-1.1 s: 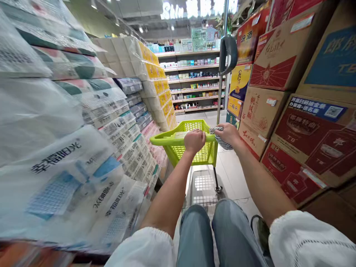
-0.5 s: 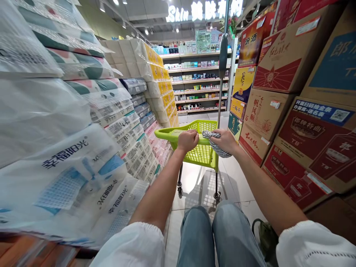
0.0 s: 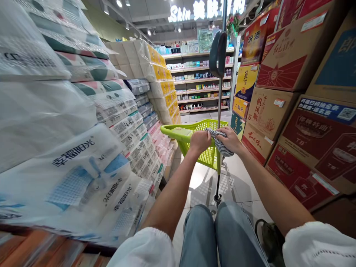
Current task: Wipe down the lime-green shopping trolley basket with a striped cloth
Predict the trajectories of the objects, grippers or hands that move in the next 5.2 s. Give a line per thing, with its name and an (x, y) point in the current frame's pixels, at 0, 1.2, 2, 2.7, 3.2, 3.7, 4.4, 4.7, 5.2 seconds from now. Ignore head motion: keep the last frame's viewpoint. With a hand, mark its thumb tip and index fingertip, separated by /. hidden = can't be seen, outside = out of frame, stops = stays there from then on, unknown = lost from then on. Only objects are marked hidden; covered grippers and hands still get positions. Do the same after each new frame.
lime-green shopping trolley: (202, 144) (210, 144) (215, 145) (219, 146) (221, 147) (220, 146) (221, 145) stops
striped cloth: (220, 142) (209, 144) (206, 131) (205, 104) (196, 126) (194, 101) (197, 112) (199, 140) (198, 134)
left hand: (210, 134)/(207, 140) (201, 139)/(197, 146) (197, 126)/(201, 126) unknown
right hand: (217, 135)/(215, 132) (208, 144)/(206, 137) (207, 132)/(206, 126) (200, 110)/(202, 102) (194, 126)/(193, 119) (191, 104)/(192, 97) (194, 114)/(196, 107) (198, 141)/(198, 135) (197, 135)/(199, 129)

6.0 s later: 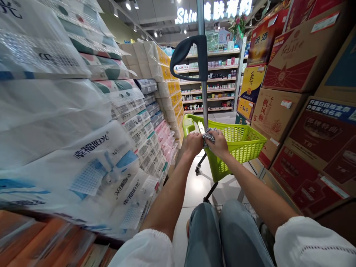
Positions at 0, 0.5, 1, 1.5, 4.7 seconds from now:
striped cloth: (209, 136) (218, 139) (215, 141) (206, 140) (202, 152)
left hand: (203, 138)/(203, 139) (201, 135)/(201, 140) (200, 135)/(198, 140) (198, 135)/(196, 141) (198, 152)/(201, 154)
right hand: (206, 140)/(207, 134) (217, 139)/(218, 135) (213, 142)/(214, 137) (205, 143)/(207, 138) (202, 156)/(200, 151)

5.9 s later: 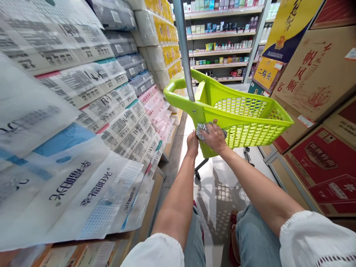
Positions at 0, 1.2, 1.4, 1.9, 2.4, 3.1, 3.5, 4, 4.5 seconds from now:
lime-green shopping trolley: hidden (234, 114) (239, 112) (242, 114) (242, 113) (239, 115) (237, 116) (232, 115) (232, 116)
striped cloth: (204, 131) (207, 132) (215, 119) (221, 119) (227, 111) (220, 112) (232, 122) (213, 129) (215, 123)
right hand: (203, 136)/(200, 130) (205, 139)/(205, 132) (211, 126)/(214, 118) (218, 123)/(220, 115) (223, 117)/(228, 110) (216, 118)/(221, 110) (227, 129)/(230, 120) (209, 133)/(208, 130) (212, 128)/(211, 123)

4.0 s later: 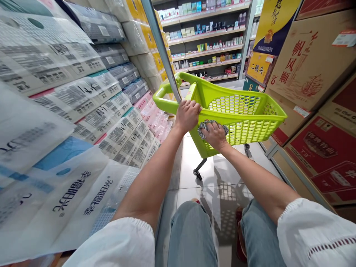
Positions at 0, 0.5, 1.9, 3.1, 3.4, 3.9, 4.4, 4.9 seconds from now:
lime-green shopping trolley: (225, 113) (225, 114) (221, 115) (218, 115) (218, 115) (217, 115) (217, 115) (214, 116)
striped cloth: (208, 128) (209, 122) (214, 128) (217, 144) (213, 127) (217, 147) (211, 136) (209, 131)
left hand: (202, 109)/(201, 110) (201, 110)/(200, 110) (199, 118)/(198, 111) (205, 140)/(207, 137) (205, 140)/(206, 139) (205, 140)/(206, 138) (204, 141)/(205, 142) (201, 141)/(202, 143)
right hand: (204, 133)/(203, 130) (207, 128)/(206, 123) (212, 133)/(211, 126) (213, 148)/(211, 147) (213, 133)/(210, 126) (215, 151)/(211, 149) (212, 141)/(209, 135) (211, 136)/(208, 129)

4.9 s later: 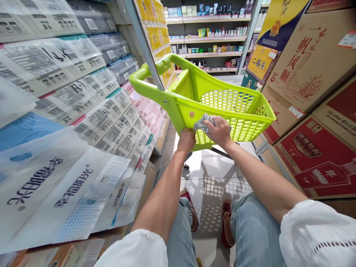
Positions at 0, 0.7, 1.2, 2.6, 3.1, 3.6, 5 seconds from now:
lime-green shopping trolley: (211, 108) (207, 108) (207, 107) (208, 109) (207, 108) (207, 107) (200, 107)
striped cloth: (205, 123) (211, 124) (210, 129) (215, 112) (208, 107) (220, 110) (226, 117)
left hand: (195, 133)/(196, 136) (202, 133)/(205, 131) (203, 130)/(205, 131) (204, 130)/(205, 133) (208, 126)/(209, 126) (213, 121)/(211, 126) (209, 124)/(207, 127)
right hand: (206, 129)/(204, 121) (211, 131)/(210, 123) (212, 136)/(208, 131) (217, 119)/(216, 111) (211, 117)/(210, 106) (220, 118)/(222, 109) (229, 124)/(228, 116)

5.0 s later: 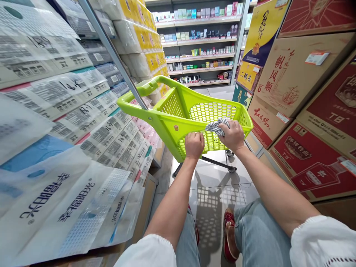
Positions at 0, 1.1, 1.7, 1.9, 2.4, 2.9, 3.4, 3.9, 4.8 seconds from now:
striped cloth: (217, 127) (215, 140) (218, 149) (217, 146) (215, 143) (221, 132) (225, 133) (228, 148) (226, 149)
left hand: (202, 134)/(201, 137) (207, 134)/(205, 136) (207, 134)/(206, 137) (207, 134)/(206, 136) (206, 135)/(206, 136) (214, 136)/(212, 138) (218, 138)/(218, 138) (218, 135)/(215, 136) (217, 134)/(215, 139)
right hand: (220, 133)/(219, 126) (213, 142)/(211, 140) (213, 152)/(210, 152) (213, 148)/(211, 148) (215, 147)/(211, 145) (223, 137)/(220, 131) (228, 139)/(224, 134) (226, 150)/(222, 150) (224, 153)/(220, 153)

